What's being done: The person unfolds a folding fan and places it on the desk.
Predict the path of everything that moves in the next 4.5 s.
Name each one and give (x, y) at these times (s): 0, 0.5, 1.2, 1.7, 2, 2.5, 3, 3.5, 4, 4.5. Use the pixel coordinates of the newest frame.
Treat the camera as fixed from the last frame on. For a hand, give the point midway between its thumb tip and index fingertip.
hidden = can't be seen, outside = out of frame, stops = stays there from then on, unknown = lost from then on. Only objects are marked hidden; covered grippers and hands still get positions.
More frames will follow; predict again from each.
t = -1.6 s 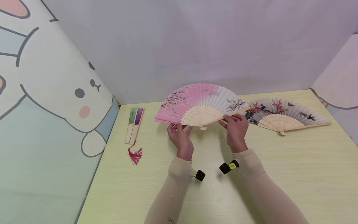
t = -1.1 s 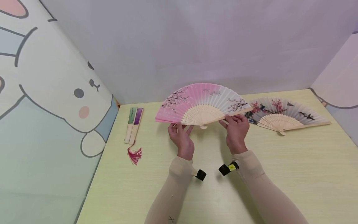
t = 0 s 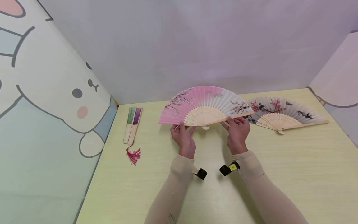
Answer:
pink and white blossom folding fan: (205, 105) (207, 108) (209, 113) stops
left hand: (181, 122) (183, 121) (185, 123) (185, 123) (184, 124) (180, 125) (173, 123) (159, 113) (151, 118) (140, 126)
right hand: (233, 116) (233, 117) (234, 120) (234, 120) (233, 120) (234, 121) (238, 120) (227, 116) (215, 117) (211, 119)

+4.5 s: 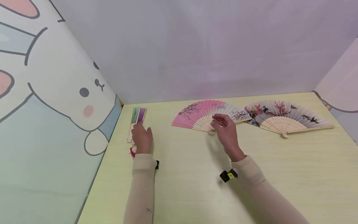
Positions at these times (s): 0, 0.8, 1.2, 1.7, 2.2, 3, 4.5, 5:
purple folding fan with tassel: (140, 121) (141, 125) (143, 125) (146, 126) (156, 121) (183, 119) (204, 123) (200, 128)
left hand: (144, 125) (137, 134) (138, 134) (142, 135) (154, 130) (181, 130) (201, 133) (198, 126)
right hand: (214, 119) (199, 119) (194, 120) (195, 121) (195, 122) (202, 121) (207, 119) (203, 122)

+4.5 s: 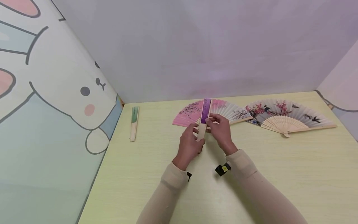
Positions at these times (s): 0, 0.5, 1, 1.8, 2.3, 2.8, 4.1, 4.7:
purple folding fan with tassel: (204, 122) (200, 127) (200, 127) (201, 124) (202, 121) (201, 115) (197, 109) (198, 106)
left hand: (202, 132) (198, 125) (199, 125) (197, 122) (193, 119) (186, 116) (176, 117) (174, 118)
right hand: (207, 118) (203, 121) (204, 121) (209, 119) (214, 117) (219, 115) (224, 113) (226, 113)

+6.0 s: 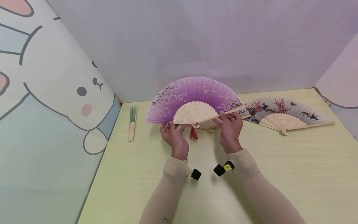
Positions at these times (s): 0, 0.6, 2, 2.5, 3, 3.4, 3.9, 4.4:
purple folding fan with tassel: (194, 101) (193, 102) (171, 109) (169, 112) (168, 116) stops
left hand: (168, 121) (167, 122) (147, 126) (146, 128) (143, 129) (140, 128) (132, 124) (129, 129)
right hand: (226, 113) (225, 113) (197, 116) (193, 117) (191, 117) (188, 118) (188, 125) (187, 123)

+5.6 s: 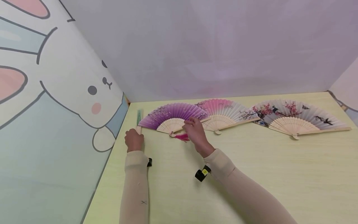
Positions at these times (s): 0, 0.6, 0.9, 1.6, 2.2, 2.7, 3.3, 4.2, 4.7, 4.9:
green and white folding fan: (139, 124) (133, 125) (131, 123) (147, 116) (168, 114) (185, 116) (196, 119) (197, 125) stops
left hand: (135, 137) (132, 138) (131, 136) (146, 126) (167, 126) (183, 128) (194, 131) (195, 120) stops
right hand: (187, 122) (186, 122) (186, 122) (188, 122) (188, 121) (193, 118) (200, 116) (200, 120) stops

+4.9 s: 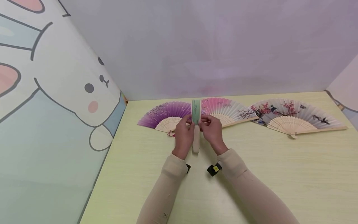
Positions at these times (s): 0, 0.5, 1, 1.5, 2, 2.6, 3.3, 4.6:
green and white folding fan: (196, 125) (197, 124) (198, 122) (199, 119) (199, 116) (199, 112) (199, 108) (200, 105)
left hand: (193, 119) (193, 118) (193, 116) (190, 115) (187, 114) (181, 113) (177, 114) (175, 115)
right hand: (200, 120) (202, 119) (204, 117) (208, 115) (213, 113) (219, 111) (222, 109) (226, 110)

